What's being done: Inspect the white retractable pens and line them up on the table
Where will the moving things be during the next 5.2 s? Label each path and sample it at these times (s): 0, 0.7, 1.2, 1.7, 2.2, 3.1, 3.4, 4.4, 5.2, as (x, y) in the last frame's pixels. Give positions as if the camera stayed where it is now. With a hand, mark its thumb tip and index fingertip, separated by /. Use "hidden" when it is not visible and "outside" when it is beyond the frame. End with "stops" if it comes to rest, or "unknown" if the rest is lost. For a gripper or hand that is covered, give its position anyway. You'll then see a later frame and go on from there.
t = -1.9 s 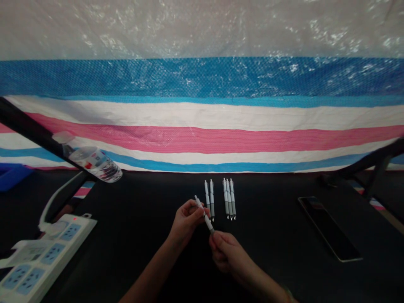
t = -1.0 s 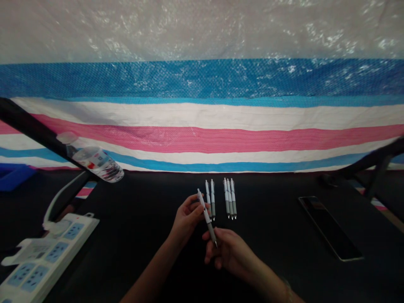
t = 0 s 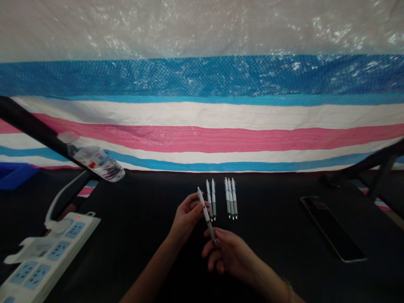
white retractable pen with gray grip: (207, 216) (199, 212) (196, 211) (208, 218) (208, 218) (206, 215) (206, 215) (207, 217) (207, 222)
left hand: (205, 204)/(202, 194) (194, 198)/(191, 189) (190, 195)/(187, 187) (207, 207)/(204, 199) (207, 208)/(205, 201) (204, 205)/(203, 197) (204, 205)/(203, 197) (205, 206)/(205, 197) (205, 207)/(202, 193)
right hand: (213, 230)/(207, 238) (209, 248)/(213, 247) (209, 251)/(212, 248) (208, 245)/(215, 242) (210, 239)/(216, 241) (213, 229)/(208, 241) (215, 226)/(207, 239) (212, 229)/(207, 244) (214, 229)/(209, 238)

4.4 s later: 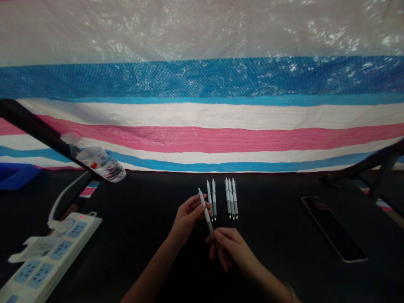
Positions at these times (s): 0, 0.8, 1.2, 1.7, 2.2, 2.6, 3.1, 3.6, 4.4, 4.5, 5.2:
white retractable pen with gray grip: (207, 216) (207, 222) (206, 217) (207, 220) (203, 203) (207, 201) stops
white retractable pen with gray grip: (228, 198) (228, 198) (228, 198) (228, 198) (228, 198) (228, 198) (228, 197) (228, 200) (231, 213) (233, 217) (213, 223)
left hand: (205, 206)/(206, 196) (206, 206)/(202, 193) (205, 205)/(200, 191) (204, 203)/(199, 193) (202, 191)/(196, 180) (205, 192)/(200, 179) (204, 210)/(200, 199) (203, 214)/(200, 204) (202, 214)/(200, 205) (201, 213)/(198, 204) (204, 214)/(202, 218)
right hand: (213, 229)/(208, 244) (215, 229)/(210, 238) (215, 233)/(209, 239) (216, 235)/(210, 239) (217, 235)/(210, 235) (219, 231)/(212, 232) (225, 221)/(216, 212) (220, 226)/(213, 222) (237, 242)/(225, 238) (245, 245)/(231, 239) (231, 227)/(226, 232)

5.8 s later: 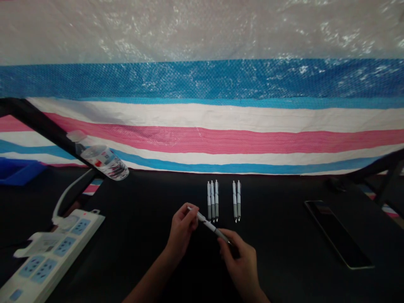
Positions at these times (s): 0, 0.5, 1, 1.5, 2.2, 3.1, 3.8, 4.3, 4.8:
white retractable pen with gray grip: (210, 226) (208, 227) (207, 226) (207, 226) (198, 222) (209, 230) (207, 225) stops
left hand: (199, 208)/(198, 212) (203, 209)/(205, 204) (203, 209)/(204, 203) (203, 209)/(202, 202) (188, 199)/(188, 193) (205, 211)/(207, 209) (200, 207)/(201, 205) (201, 207)/(201, 205) (202, 207)/(201, 199)
right hand: (218, 240)/(216, 234) (216, 240)/(209, 246) (214, 245)/(210, 251) (216, 240)/(210, 247) (211, 257)/(217, 256) (217, 240)/(209, 253) (217, 238)/(213, 254) (216, 241)/(213, 253) (215, 247)/(205, 249)

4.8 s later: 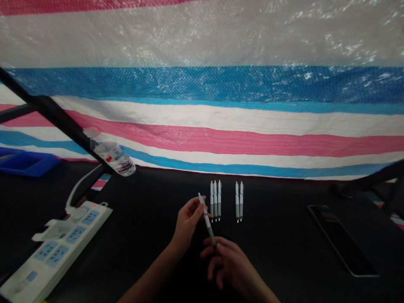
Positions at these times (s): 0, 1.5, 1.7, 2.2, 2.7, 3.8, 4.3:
white retractable pen with gray grip: (207, 221) (207, 220) (205, 204) (209, 201) stops
white retractable pen with gray grip: (237, 202) (237, 202) (237, 202) (237, 202) (237, 202) (242, 214) (218, 223)
left hand: (205, 205)/(204, 197) (205, 200)/(200, 192) (205, 189)/(200, 180) (206, 195)/(203, 186) (203, 208)/(203, 198) (202, 216)/(203, 210) (209, 218)/(209, 217)
right hand: (216, 244)/(207, 246) (215, 266)/(206, 235) (214, 267)/(205, 244) (228, 248)/(215, 236) (233, 225)/(224, 220) (248, 227)/(247, 226) (235, 229)/(239, 233)

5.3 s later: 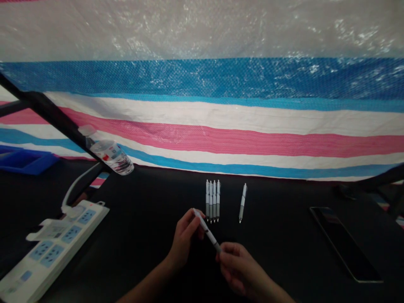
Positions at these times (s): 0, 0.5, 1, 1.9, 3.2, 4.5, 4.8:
white retractable pen with gray grip: (209, 232) (209, 235) (208, 233) (209, 230) (203, 225) (208, 232) (207, 230)
left hand: (200, 216)/(203, 221) (200, 215)/(200, 221) (198, 213)/(198, 220) (198, 212)/(198, 218) (184, 203)/(183, 211) (194, 216)/(195, 223) (193, 215)/(194, 222)
right hand: (218, 253)/(217, 261) (221, 242)/(214, 255) (222, 242)/(217, 254) (221, 244)/(226, 250) (221, 248)/(229, 248) (225, 239)/(221, 250) (223, 239)/(224, 244)

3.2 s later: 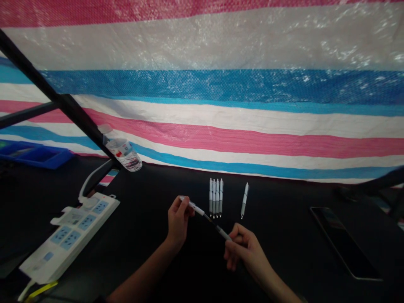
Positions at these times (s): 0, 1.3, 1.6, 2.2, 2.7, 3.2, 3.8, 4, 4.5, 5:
left hand: (190, 198)/(188, 205) (199, 209)/(200, 216) (198, 209)/(198, 215) (198, 208)/(198, 214) (199, 210)/(201, 214) (200, 210)/(201, 215) (208, 212)/(208, 204) (208, 210)/(200, 191) (209, 211)/(202, 195) (207, 208)/(199, 191)
right hand: (224, 239)/(231, 240) (228, 231)/(223, 243) (225, 231)/(226, 237) (225, 234)/(224, 239) (229, 227)/(227, 248) (226, 233)/(228, 246) (222, 233)/(215, 241) (222, 233)/(214, 237) stops

